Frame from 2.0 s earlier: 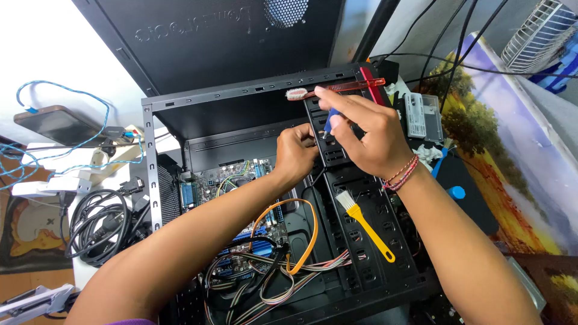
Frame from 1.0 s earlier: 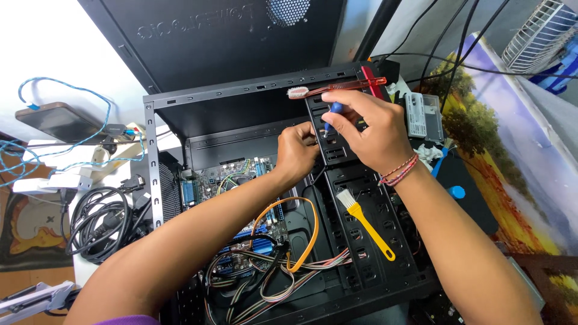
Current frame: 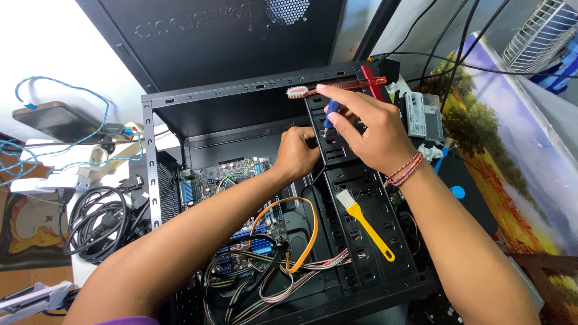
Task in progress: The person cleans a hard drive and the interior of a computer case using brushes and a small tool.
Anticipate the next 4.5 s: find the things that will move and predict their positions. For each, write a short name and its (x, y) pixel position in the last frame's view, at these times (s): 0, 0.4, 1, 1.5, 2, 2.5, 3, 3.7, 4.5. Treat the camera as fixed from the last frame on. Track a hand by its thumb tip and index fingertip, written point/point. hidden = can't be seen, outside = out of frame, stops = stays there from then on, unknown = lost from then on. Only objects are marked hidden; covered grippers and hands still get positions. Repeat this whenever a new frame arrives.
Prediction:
blue-handled screwdriver: (331, 116) (329, 116) (328, 114) (331, 113) (334, 113) (335, 112) (334, 111) (332, 112) (389, 78)
left hand: (329, 142)/(330, 135) (326, 141)/(333, 139) (329, 140)/(333, 140) (323, 141)/(331, 138) (327, 141)/(332, 138) (321, 142)/(328, 141) (323, 142)/(329, 143) (328, 143)/(329, 143) (316, 156)/(311, 145)
right hand: (332, 116)/(321, 87) (329, 118)/(321, 96) (326, 115)/(322, 98) (323, 118)/(329, 104) (323, 115)/(332, 108) (324, 114)/(333, 108) (324, 113)/(334, 108) (322, 114)/(332, 107) (388, 79)/(389, 65)

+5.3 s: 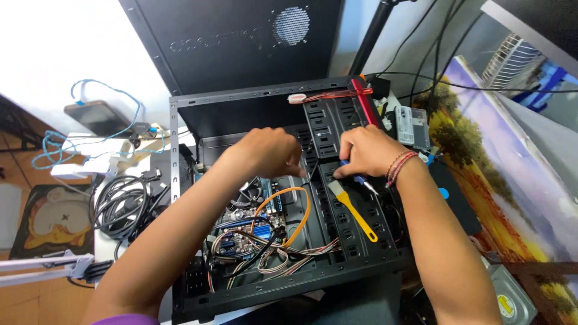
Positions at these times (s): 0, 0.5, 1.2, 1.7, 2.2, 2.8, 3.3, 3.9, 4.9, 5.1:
left hand: (303, 179)/(287, 170) (304, 194)/(285, 184) (329, 194)/(318, 189) (364, 201)/(363, 189) (375, 208)/(369, 199) (395, 207)/(389, 198) (554, 285)/(548, 265) outside outside outside
right hand: (338, 178)/(350, 159) (344, 183)/(356, 165) (348, 170)/(362, 164) (387, 169)/(389, 161) (402, 194)/(405, 186) (418, 202)/(422, 198) (561, 274)/(547, 276) outside outside outside

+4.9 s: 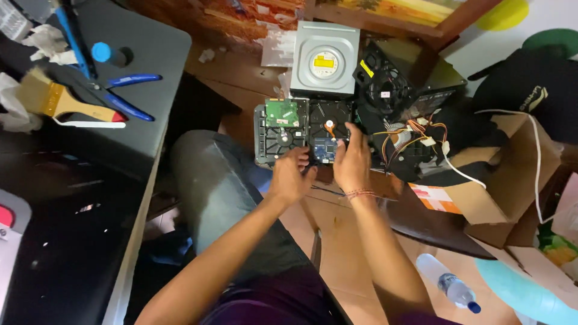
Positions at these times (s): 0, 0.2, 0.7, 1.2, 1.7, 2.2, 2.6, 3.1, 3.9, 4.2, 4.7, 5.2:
hard drive with blue circuit board: (331, 132) (329, 134) (330, 138) (331, 141) (332, 136) (317, 130) (284, 138) (229, 158) (19, 200) outside outside outside
left hand: (314, 169)/(307, 148) (315, 167)/(303, 142) (315, 171)/(304, 147) (314, 173)/(305, 150) (311, 170)/(304, 150) (265, 154)/(271, 139) (204, 198)/(220, 178) outside outside outside outside outside
right hand: (341, 142)/(349, 122) (337, 145)/(347, 122) (345, 150)/(359, 128) (348, 146)/(353, 136) (350, 143)/(352, 134) (328, 150)/(324, 136) (280, 189)/(271, 163) outside/(43, 293) outside outside unknown

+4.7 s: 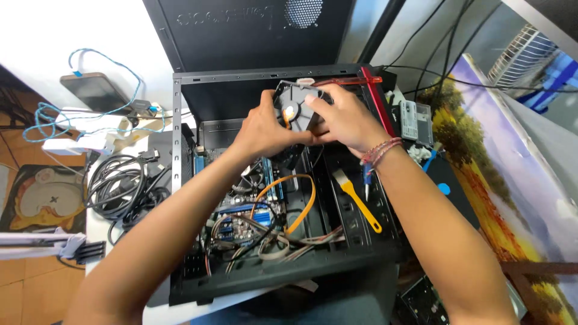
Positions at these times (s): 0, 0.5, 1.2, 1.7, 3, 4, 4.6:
small yellow brush with white bristles: (358, 201) (361, 211) (350, 168) (327, 131) (345, 90) (371, 123) (373, 120)
hard drive with blue circuit board: (298, 112) (299, 134) (298, 133) (301, 132) (301, 135) (316, 142) (330, 168)
left hand: (311, 139)/(274, 96) (300, 164)/(285, 105) (300, 167)/(291, 100) (304, 167)/(291, 100) (302, 170)/(292, 99) (309, 180)/(311, 106) (314, 204)/(318, 135)
right hand: (311, 99)/(307, 92) (343, 195)/(359, 175) (343, 138)/(349, 142) (343, 108)/(341, 105) (353, 99)/(354, 74) (332, 114)/(332, 118) (379, 129)/(376, 128)

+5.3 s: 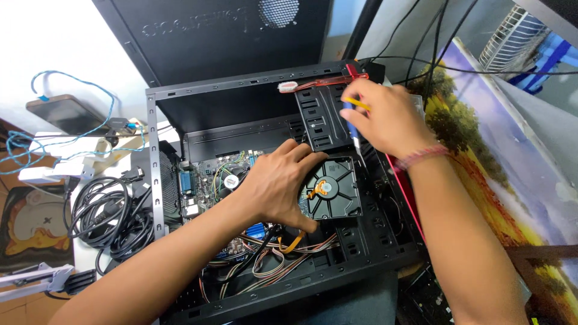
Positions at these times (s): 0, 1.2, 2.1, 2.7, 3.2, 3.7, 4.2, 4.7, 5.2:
blue-handled screwdriver: (352, 128) (342, 121) stops
small yellow brush with white bristles: (359, 105) (399, 161) (368, 160) (377, 159) (381, 157) (378, 159) (382, 159) (385, 162) (395, 172)
hard drive with blue circuit board: (324, 189) (353, 196) (345, 196) (343, 196) (344, 198) (347, 196) (350, 194) (350, 196) (346, 193)
left hand: (312, 223)/(317, 153) (348, 232)/(346, 152) (304, 241)/(313, 161) (296, 233)/(318, 166) (304, 242)/(322, 168) (313, 242)/(327, 166) (323, 240)/(331, 165) (315, 242)/(330, 168) (317, 223)/(337, 156)
right hand: (343, 114)/(347, 100) (402, 143)/(385, 160) (367, 160)/(358, 160) (376, 156)/(366, 158) (380, 157)/(367, 161) (381, 152)/(368, 164) (385, 153)/(371, 166) (388, 155)/(374, 169) (393, 170)/(384, 166)

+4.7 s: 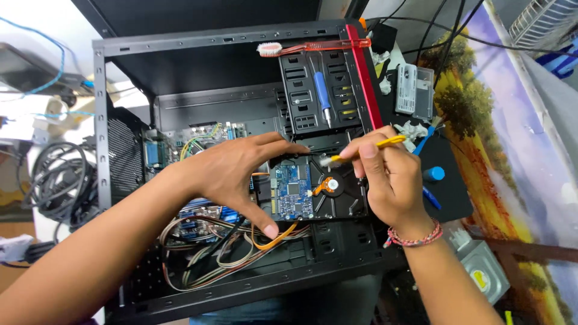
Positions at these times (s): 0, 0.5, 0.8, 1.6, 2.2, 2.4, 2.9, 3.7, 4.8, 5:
small yellow brush with white bristles: (361, 151) (373, 163) (378, 168) (384, 175) (374, 176) (384, 178) (383, 172) (348, 177) (357, 182) (381, 179)
left hand: (268, 242)/(300, 150) (271, 222)/(308, 137) (300, 137)/(296, 138) (301, 154)/(306, 150) (301, 154)/(307, 150) (301, 156)/(306, 150) (300, 153)/(303, 150) (298, 149)/(302, 147) (298, 146)/(288, 149) (295, 147)/(290, 146)
right hand: (365, 144)/(349, 158) (371, 161)/(362, 153) (375, 164)/(371, 156) (378, 168)/(373, 161) (371, 171)/(367, 164) (380, 172)/(372, 166) (380, 168)/(376, 161) (343, 179)/(340, 166) (353, 179)/(349, 168) (377, 173)/(371, 166)

